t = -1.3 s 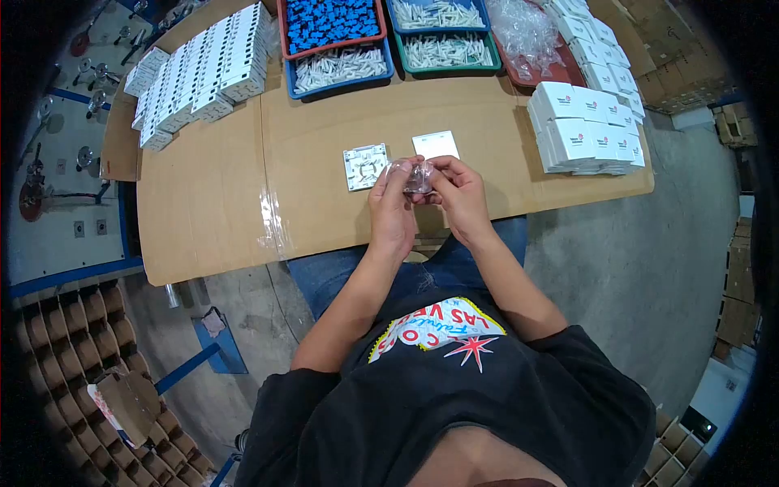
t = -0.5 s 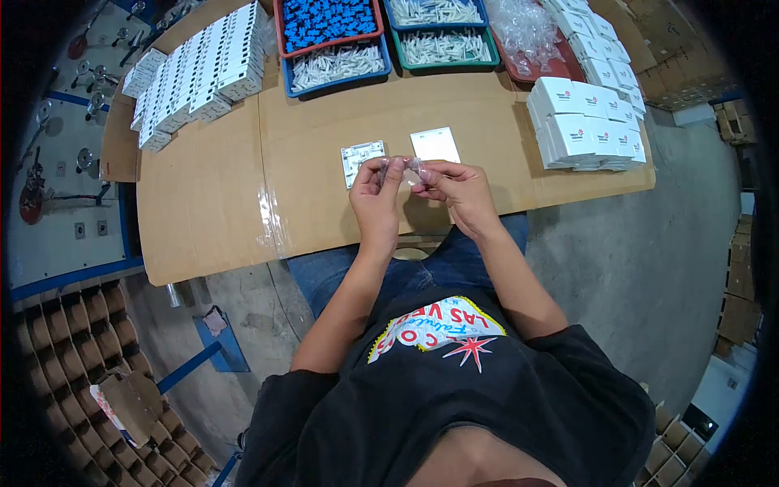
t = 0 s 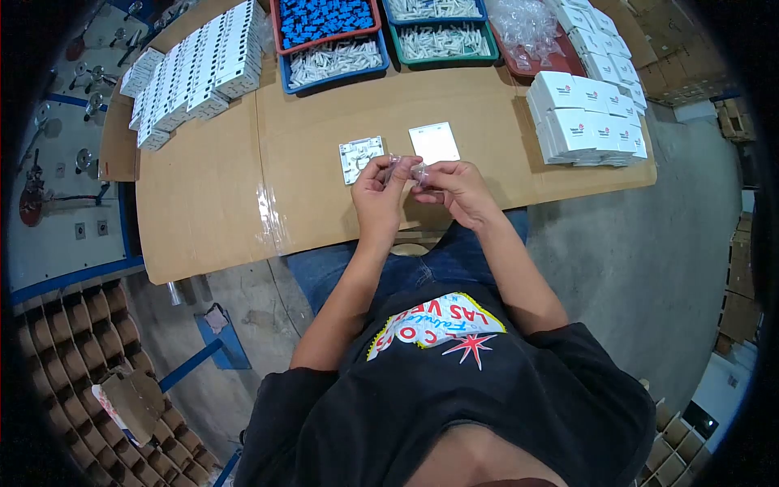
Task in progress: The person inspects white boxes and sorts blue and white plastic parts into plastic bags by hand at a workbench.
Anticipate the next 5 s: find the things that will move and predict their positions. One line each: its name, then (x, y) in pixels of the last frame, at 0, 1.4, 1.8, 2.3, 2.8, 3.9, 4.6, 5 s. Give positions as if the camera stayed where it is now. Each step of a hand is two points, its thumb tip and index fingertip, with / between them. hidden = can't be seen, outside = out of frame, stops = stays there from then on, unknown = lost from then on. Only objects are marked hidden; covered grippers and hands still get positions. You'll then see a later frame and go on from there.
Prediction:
small clear plastic bag: (408, 173) (403, 171) (418, 184) (417, 186) (403, 176) (333, 167) (332, 162) (362, 165)
small metal screw: hidden hidden hidden hidden hidden hidden (452, 31) (381, 103)
left hand: (404, 160)/(406, 162) (405, 186)/(397, 159) (432, 204)/(418, 163) (429, 204)/(418, 166) (415, 195)/(402, 161) (344, 166)/(333, 155) (339, 161)/(334, 150) (341, 146)/(380, 145)
right hand: (424, 174)/(416, 172) (424, 159)/(419, 153) (427, 165)/(410, 166) (427, 183)/(403, 185) (418, 180)/(401, 185) (453, 37)/(451, 34) (453, 36)/(453, 33) (389, 105)/(377, 98)

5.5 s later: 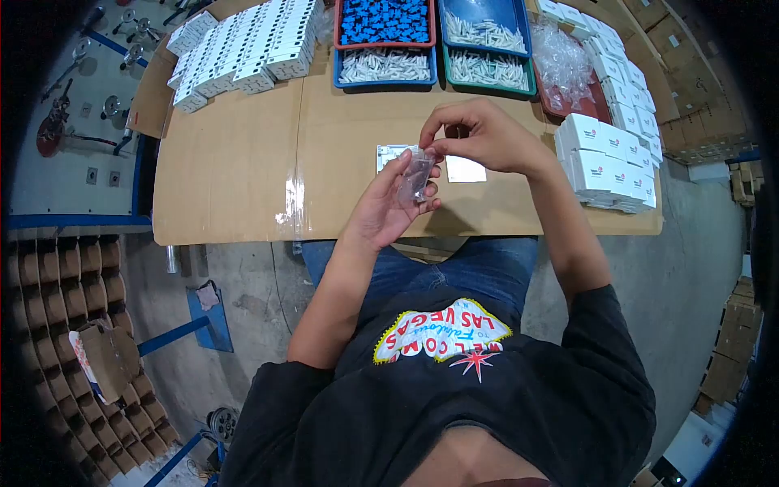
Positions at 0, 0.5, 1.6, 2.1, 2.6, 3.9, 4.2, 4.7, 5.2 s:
small clear plastic bag: (416, 177) (412, 177) (404, 176) (407, 190) (409, 189) (401, 161) (403, 166) (401, 177) (397, 178)
white plastic wall plug: hidden hidden hidden hidden (404, 65) (419, 126) (413, 138) (406, 167) (395, 190)
left hand: (400, 153)/(432, 157) (396, 158)/(428, 159) (389, 164)/(420, 164) (396, 177)/(425, 179) (397, 176)/(426, 179) (378, 144)/(416, 140) (383, 151)/(418, 149) (384, 159)/(416, 158) (375, 163)/(407, 159)
right hand: (432, 152)/(426, 145) (426, 155)/(421, 155) (406, 127)/(406, 128) (421, 72)/(417, 68) (411, 66)/(403, 59) (432, 127)/(425, 120) (425, 132)/(416, 120) (420, 161)/(412, 154) (385, 163)/(400, 173)

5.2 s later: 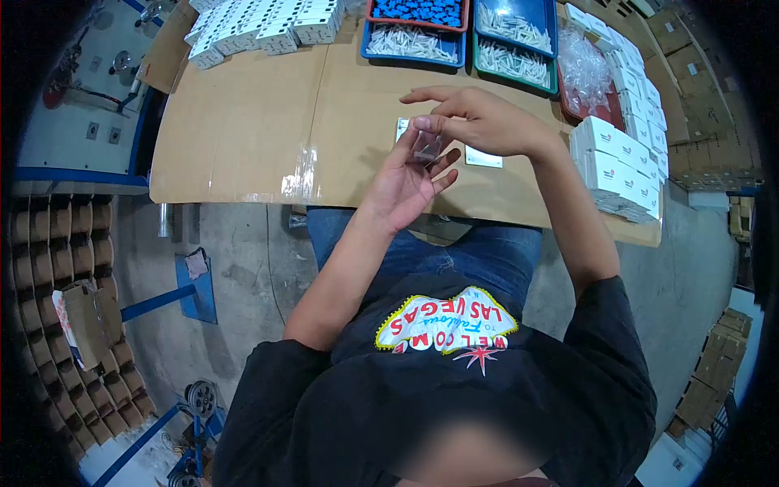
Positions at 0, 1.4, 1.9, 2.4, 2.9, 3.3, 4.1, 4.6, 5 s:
small clear plastic bag: (426, 145) (438, 171) (438, 165) (439, 158) (440, 130) (453, 132) (457, 145) (444, 159) (440, 164)
white plastic wall plug: (422, 157) (431, 181) (433, 174) (434, 168) (437, 142) (447, 144) (451, 158) (439, 173) (437, 178)
small metal screw: hidden hidden hidden hidden (503, 32) (465, 104) hidden hidden hidden
left hand: (406, 127)/(437, 129) (426, 159)/(450, 163) (427, 153)/(451, 159) (428, 145)/(451, 152) (419, 114)/(450, 118) (434, 115)/(465, 121) (439, 127)/(465, 134) (427, 141)/(456, 148) (426, 148)/(453, 156)
right hand: (423, 124)/(432, 139) (525, 33)/(519, 31) (522, 37)/(521, 34) (519, 32)/(519, 28) (510, 30)/(510, 27) (474, 100)/(474, 94) (467, 122)/(457, 126) (481, 90)/(471, 102) (534, 77)/(528, 71)

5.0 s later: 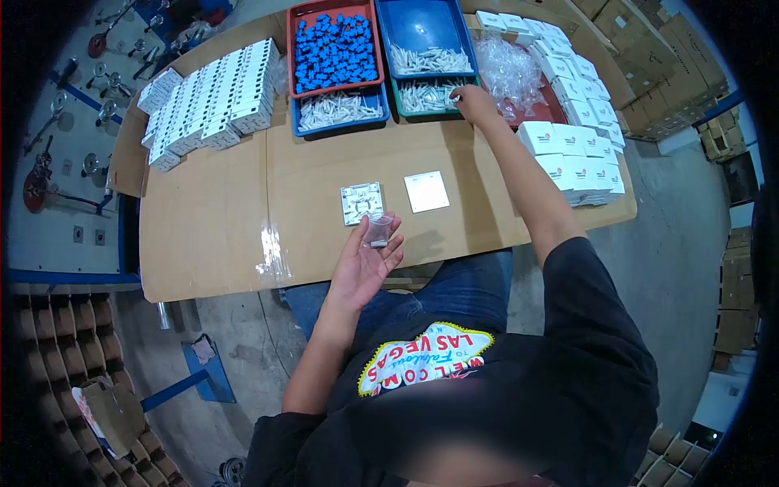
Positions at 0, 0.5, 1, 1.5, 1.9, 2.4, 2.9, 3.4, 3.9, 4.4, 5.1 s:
small clear plastic bag: (379, 229) (368, 225) (372, 218) (369, 223) (362, 222) (368, 237) (360, 238) (349, 229) (340, 208) (364, 208) (357, 220)
small metal screw: hidden (450, 90) (369, 202) hidden hidden hidden hidden hidden hidden hidden hidden
white plastic wall plug: hidden hidden hidden hidden hidden hidden hidden (334, 94) (348, 131) (368, 186) (352, 219)
left hand: (361, 219)/(389, 217) (346, 216)/(377, 211) (354, 210)/(380, 206) (352, 214)/(376, 208) (344, 216)/(370, 211) (352, 229)/(378, 224) (344, 233)/(372, 225) (330, 223)/(357, 215) (315, 203)/(348, 191) (341, 200)/(374, 190) (334, 212)/(364, 204)
right hand: (460, 102)/(453, 99) (450, 90)/(450, 87) (381, 197)/(376, 195) (364, 200)/(361, 208) (351, 206)/(351, 216) (360, 102)/(354, 101) (323, 108)/(315, 106) (338, 98)/(340, 91) (360, 130)/(357, 128) (388, 177)/(384, 172) (366, 216)/(364, 209)

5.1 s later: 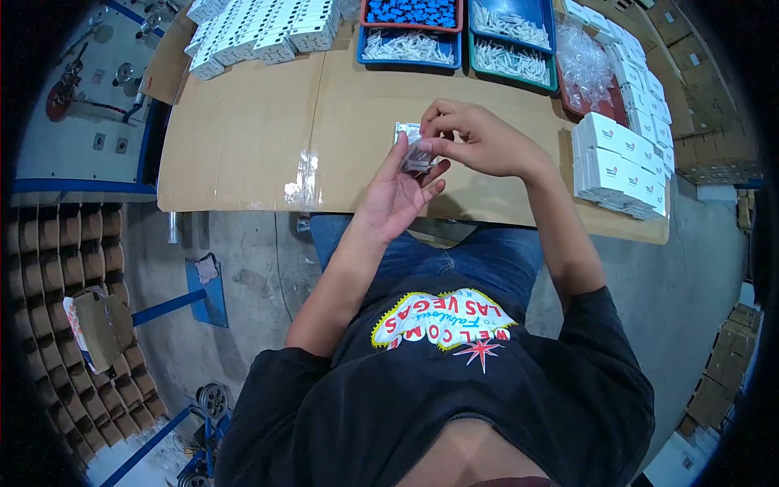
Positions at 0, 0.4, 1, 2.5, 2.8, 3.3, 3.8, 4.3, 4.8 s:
small clear plastic bag: (417, 152) (425, 143) (426, 146) (428, 152) (426, 150) (425, 150) (425, 152) (422, 154) (430, 186)
left hand: (396, 137)/(429, 139) (416, 141)/(427, 135) (415, 141)/(419, 135) (417, 144)/(417, 137) (414, 142)/(415, 135) (423, 145)/(422, 137) (425, 146)/(425, 139) (424, 147)/(425, 142) (423, 185)/(430, 183)
right hand: (432, 149)/(430, 142) (443, 143)/(436, 131) (445, 142)/(442, 136) (439, 150)/(440, 145) (437, 150)/(436, 143) (437, 147)/(437, 141) (435, 149)/(436, 144) (437, 151)/(438, 148) (444, 188)/(442, 184)

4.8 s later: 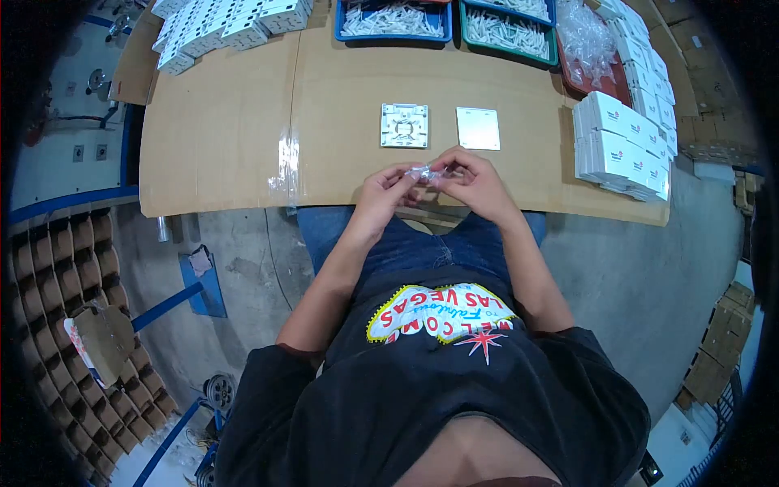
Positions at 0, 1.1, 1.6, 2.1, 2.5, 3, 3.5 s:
small clear plastic bag: (422, 175) (409, 128) (408, 131) (408, 134) (410, 134) (411, 128) (409, 125)
left hand: (414, 174)/(422, 170) (395, 136)/(395, 127) (404, 155)/(398, 137) (400, 157)/(400, 141) (402, 158)/(402, 140) (405, 155)/(382, 101) (410, 156)/(382, 100)
right hand: (438, 177)/(436, 172) (420, 130)/(418, 126) (426, 138)/(423, 132) (428, 136)/(423, 134) (429, 140)/(426, 136) (429, 128)/(425, 121) (427, 12)/(426, 8)

